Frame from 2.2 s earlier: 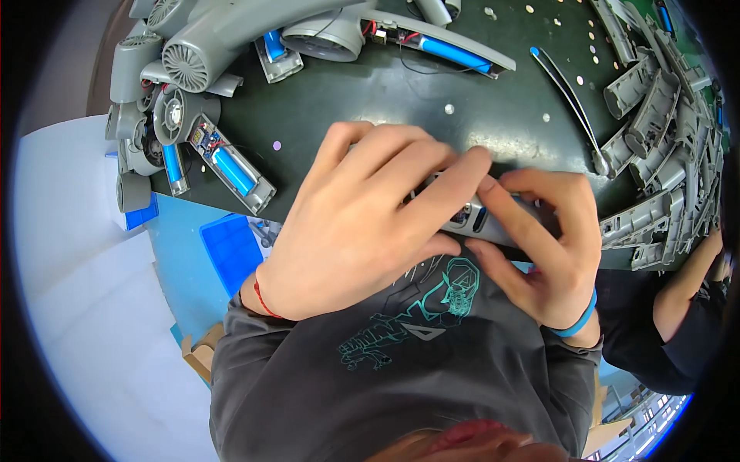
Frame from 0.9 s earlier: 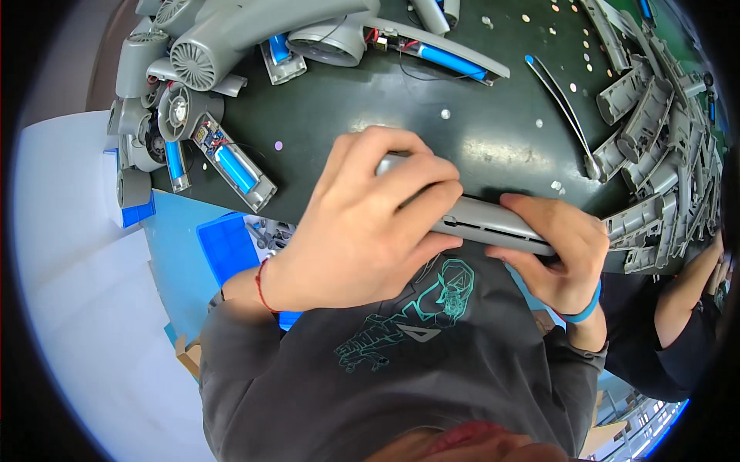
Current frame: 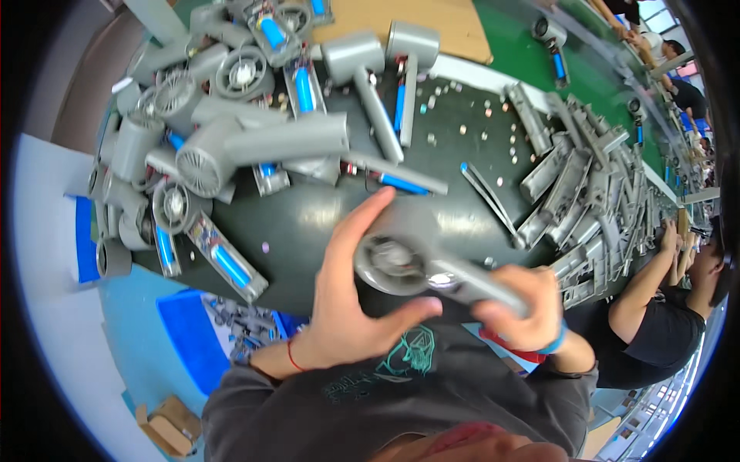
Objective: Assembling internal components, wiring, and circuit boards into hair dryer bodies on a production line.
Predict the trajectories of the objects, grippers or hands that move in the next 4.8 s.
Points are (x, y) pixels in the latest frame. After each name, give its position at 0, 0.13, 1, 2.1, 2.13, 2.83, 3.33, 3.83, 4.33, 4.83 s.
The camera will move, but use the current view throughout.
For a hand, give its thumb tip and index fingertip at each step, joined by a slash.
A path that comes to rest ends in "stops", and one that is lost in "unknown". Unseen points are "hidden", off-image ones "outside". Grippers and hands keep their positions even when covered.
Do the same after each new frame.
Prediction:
gray handheld dryer body: (434, 268) (571, 92) outside outside outside outside outside hidden hidden hidden
gray dryer body with blue battery: (553, 49) (553, 49) (553, 49) (553, 49) (553, 49) (501, 17) (322, 251) (383, 269) (416, 278) (354, 259)
left hand: (438, 304)/(401, 222) (436, 312)/(423, 260) (430, 302)/(440, 281) (430, 313)/(445, 284) (430, 314)/(445, 285) (432, 285)/(436, 275) (399, 309)/(404, 272) (422, 294)/(409, 258) (427, 289)/(429, 278) (414, 277)/(413, 268)
right hand: (475, 307)/(486, 285) (588, 151)/(552, 171) outside outside outside (504, 16)/(519, 5) (442, 308)/(429, 277) (445, 295)/(462, 286) (464, 293)/(482, 272) (453, 287)/(455, 266)

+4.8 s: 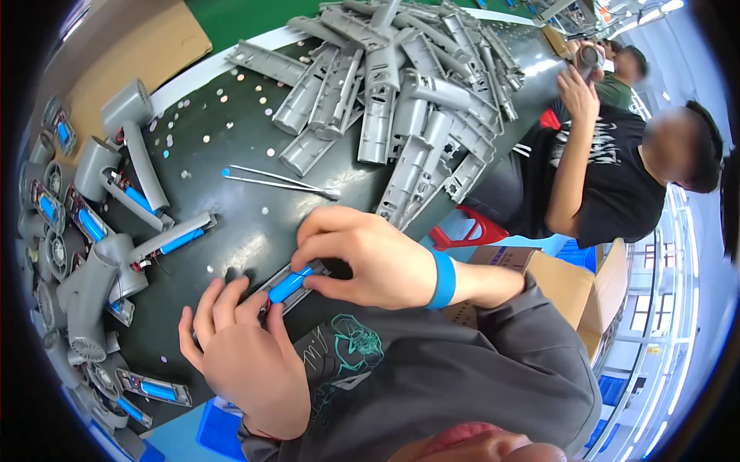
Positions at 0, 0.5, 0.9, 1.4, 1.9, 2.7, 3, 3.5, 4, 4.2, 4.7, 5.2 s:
gray dryer body with blue battery: (277, 292) (349, 246) (340, 275) (316, 310) (319, 326) (305, 328) (307, 320) (311, 325) (301, 330) (305, 311) (299, 287) (296, 285)
metal tweezers: (281, 182) (281, 182) (281, 182) (281, 182) (281, 182) (281, 182) (281, 182) (281, 182) (281, 182) (281, 182) (281, 280) (263, 294)
left hand: (268, 311)/(258, 306) (298, 309)/(283, 293) (298, 320)/(276, 299) (277, 348)/(241, 307) (271, 345)/(236, 307) (265, 343)/(226, 288) (265, 336)/(231, 284) (262, 340)/(234, 279) (253, 343)/(242, 304) (254, 341)/(246, 301) (249, 329)/(238, 291) (245, 339)/(234, 294)
right hand: (315, 286)/(297, 270) (346, 266)/(323, 256) (343, 274)/(320, 264) (287, 306)/(250, 287) (279, 308)/(256, 308) (290, 321)/(270, 318) (307, 313)/(268, 309) (317, 314)/(271, 317) (312, 307)/(269, 307) (305, 176)/(268, 158) (334, 259)/(279, 269) (310, 276)/(268, 275)

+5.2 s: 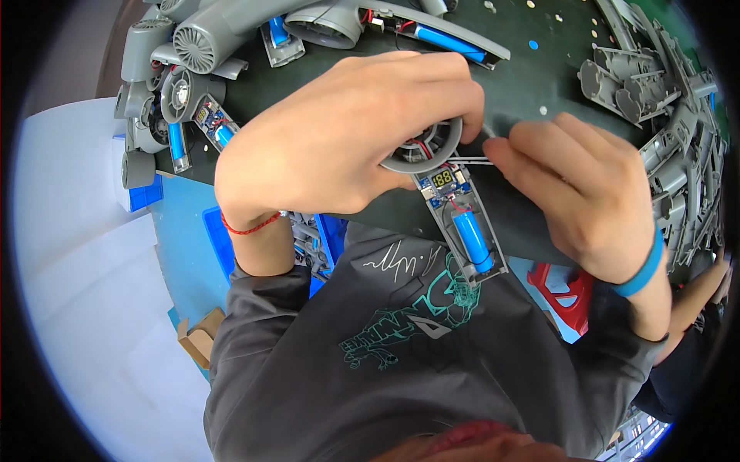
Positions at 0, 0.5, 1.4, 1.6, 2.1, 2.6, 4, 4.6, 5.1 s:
gray dryer body with blue battery: (444, 182) (441, 184) (476, 175) (474, 176) (466, 174) (463, 179) (476, 202) (486, 176) (484, 169)
metal tweezers: (476, 161) (465, 157) (570, 126) stops
gray plastic handle cover: hidden hidden (637, 87) (581, 221) (530, 201) (513, 199) (512, 212) (528, 201) (519, 210)
left hand: (400, 178)/(454, 130) (402, 182)/(447, 128) (424, 193)/(457, 126) (436, 202)/(466, 120) (444, 208)/(463, 121) (448, 217)/(468, 134) (445, 228)/(472, 175) (479, 215)/(479, 88) (502, 238)/(409, 50)
right hand: (533, 193)/(508, 150) (533, 181)/(517, 148) (651, 106)/(628, 47) (557, 264)/(578, 182) (516, 239)/(545, 168) (493, 228)/(509, 157) (504, 244)/(518, 190) (519, 227)/(526, 233) (526, 230)/(511, 160)

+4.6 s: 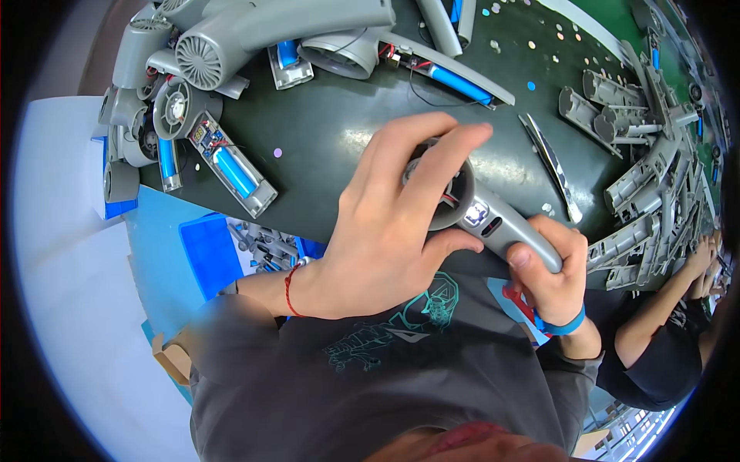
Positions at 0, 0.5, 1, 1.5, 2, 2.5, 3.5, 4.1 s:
gray dryer body with blue battery: (472, 209) (471, 204) (472, 203) (487, 201) outside outside hidden hidden
gray dryer body with blue battery: hidden (626, 17) (626, 17) (626, 17) (626, 17) (626, 17) (448, 214) (451, 210)
gray plastic handle cover: (509, 232) (502, 241) (498, 236) (509, 246) (606, 37) hidden hidden hidden
left hand: (464, 243)/(475, 134) (485, 264)/(414, 92) (489, 264)/(406, 100) (483, 260)/(438, 92) (468, 233)/(481, 201) (457, 224)/(464, 202) (404, 240)/(436, 184) (454, 234)/(450, 213)
right hand: (500, 254)/(506, 258) (507, 258)/(494, 193) (508, 252)/(495, 191) (502, 282)/(496, 202) (624, 26)/(582, 35) outside (489, 244)/(495, 202) (479, 247)/(499, 244)

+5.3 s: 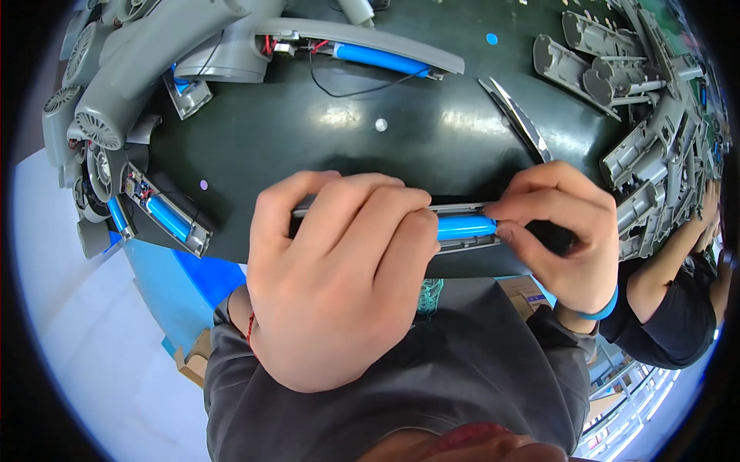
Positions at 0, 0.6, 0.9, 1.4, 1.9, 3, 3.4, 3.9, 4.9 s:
gray dryer body with blue battery: (444, 228) (439, 230) (441, 228) (453, 239) (386, 269) (381, 264) (404, 274) (397, 263) (400, 239)
gray plastic handle cover: hidden hidden hidden hidden hidden hidden hidden (668, 164) (453, 226)
left hand: (422, 238)/(417, 223) (420, 244)/(412, 227) (419, 242)/(411, 225) (409, 240)/(412, 223) (370, 259)/(381, 197) (368, 253)/(386, 178) (354, 250)/(381, 176) (374, 243)/(387, 160) (388, 261)/(392, 189)
right hand: (504, 238)/(496, 216) (506, 229)/(497, 219) (489, 252)/(492, 228) (501, 247)/(495, 221) (441, 238)/(428, 187) (440, 239)/(402, 215) (481, 219)/(442, 188) (668, 234)/(704, 139) (462, 264)/(481, 233)

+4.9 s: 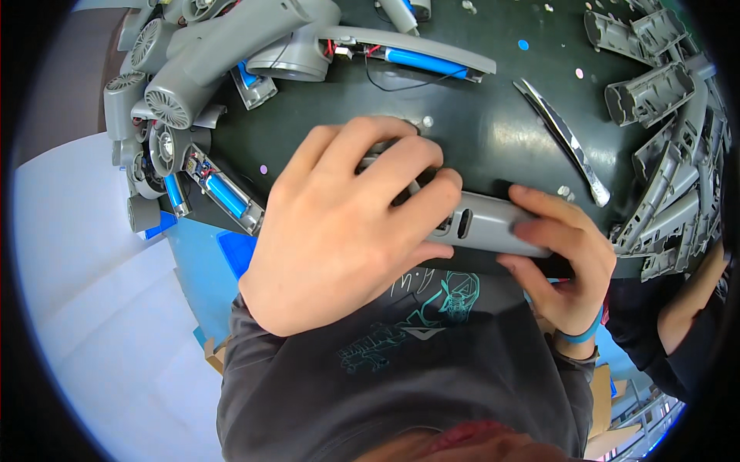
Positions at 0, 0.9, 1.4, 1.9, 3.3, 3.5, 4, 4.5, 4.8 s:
gray dryer body with blue battery: (437, 219) (478, 208) (489, 224) (483, 222) (488, 207) (483, 214) (450, 228) (417, 221) (422, 223)
gray plastic handle cover: (491, 224) (505, 215) (504, 213) (510, 235) (516, 218) (509, 223) (474, 239) (452, 230) (454, 233)
left hand: (429, 253)/(435, 183) (432, 228)/(455, 169) (444, 248)/(461, 175) (440, 252)/(456, 179) (449, 246)/(495, 135) (458, 252)/(479, 159) (440, 254)/(460, 178) (416, 248)/(416, 168) (423, 251)/(426, 184)
right hand: (500, 263)/(517, 230) (511, 235)/(516, 179) (521, 239)/(512, 173) (505, 249)/(502, 189) (509, 242)/(513, 193) (499, 247)/(505, 197) (471, 266)/(476, 218) (473, 266)/(467, 228) (474, 267)/(473, 226)

